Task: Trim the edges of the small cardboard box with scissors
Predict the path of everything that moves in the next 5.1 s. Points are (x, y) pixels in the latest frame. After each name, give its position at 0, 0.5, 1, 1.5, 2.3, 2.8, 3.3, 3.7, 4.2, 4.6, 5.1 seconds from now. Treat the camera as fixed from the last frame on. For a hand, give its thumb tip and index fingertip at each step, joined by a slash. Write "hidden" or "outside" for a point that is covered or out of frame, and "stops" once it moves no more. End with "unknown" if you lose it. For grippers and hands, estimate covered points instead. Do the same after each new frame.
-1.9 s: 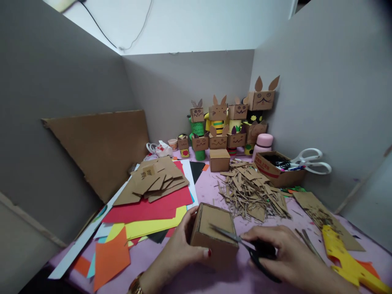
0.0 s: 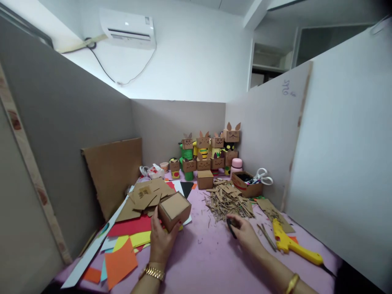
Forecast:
small cardboard box: (175, 211) (170, 213) (174, 219) (175, 219) (168, 219) (169, 220) (170, 220) (174, 221) (184, 226) (193, 229) (208, 224)
black-handled scissors: (230, 223) (223, 258) (239, 235) (242, 245) (241, 248) (251, 228) (251, 184) (246, 179) hidden hidden hidden
left hand: (178, 219)/(157, 206) (174, 220)/(154, 208) (179, 225)/(157, 211) (180, 225)/(156, 211) (172, 223)/(150, 214) unknown
right hand: (227, 219)/(227, 215) (235, 275)/(223, 257) (242, 245)/(242, 233) (253, 234)/(252, 226) (238, 232)/(238, 224) (248, 231)/(246, 222) (251, 188)/(252, 184) (246, 181)/(247, 177) (215, 217)/(210, 205) (210, 239)/(208, 204) (211, 239)/(209, 203)

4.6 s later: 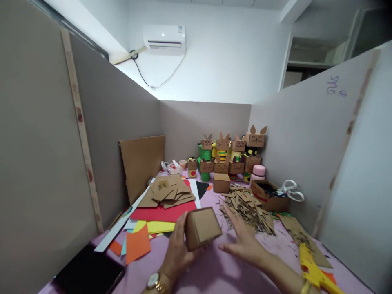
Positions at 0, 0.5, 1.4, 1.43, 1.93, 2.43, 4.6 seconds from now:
small cardboard box: (203, 228) (218, 226) (218, 259) (219, 267) (199, 228) (208, 246) (204, 235)
left hand: (200, 244)/(185, 213) (189, 230)/(181, 211) (208, 288)/(223, 245) outside/(226, 253) (193, 232)/(192, 220) (189, 232)/(209, 235) (193, 236)/(208, 239)
right hand: (219, 242)/(221, 206) (219, 242)/(221, 205) (248, 221)/(237, 218) (247, 220)/(237, 219) (242, 222)/(234, 221) (225, 251)/(217, 227) unknown

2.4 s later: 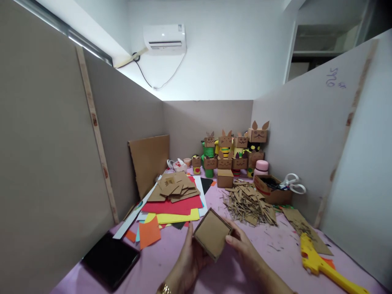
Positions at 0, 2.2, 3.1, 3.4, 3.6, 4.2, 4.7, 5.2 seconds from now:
small cardboard box: (212, 234) (208, 224) (215, 231) (211, 228) (208, 228) (214, 206) stops
left hand: (194, 221)/(213, 225) (198, 225)/(212, 228) (207, 250)/(205, 216) (204, 245)/(199, 216) (202, 243)/(193, 218) (204, 208)/(202, 200) (206, 210)/(205, 205) (206, 211)/(204, 206)

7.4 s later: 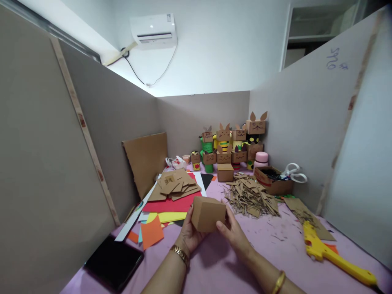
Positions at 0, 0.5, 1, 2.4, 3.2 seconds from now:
small cardboard box: (208, 215) (214, 214) (215, 213) (217, 216) (205, 206)
left hand: (195, 205)/(207, 206) (203, 207)/(213, 207) (210, 217)/(204, 196) (215, 213)/(206, 200) (202, 205)/(203, 202)
right hand: (218, 222)/(222, 199) (210, 229)/(231, 197) (222, 216)/(226, 195) (233, 201)/(225, 199) (248, 180)/(249, 174)

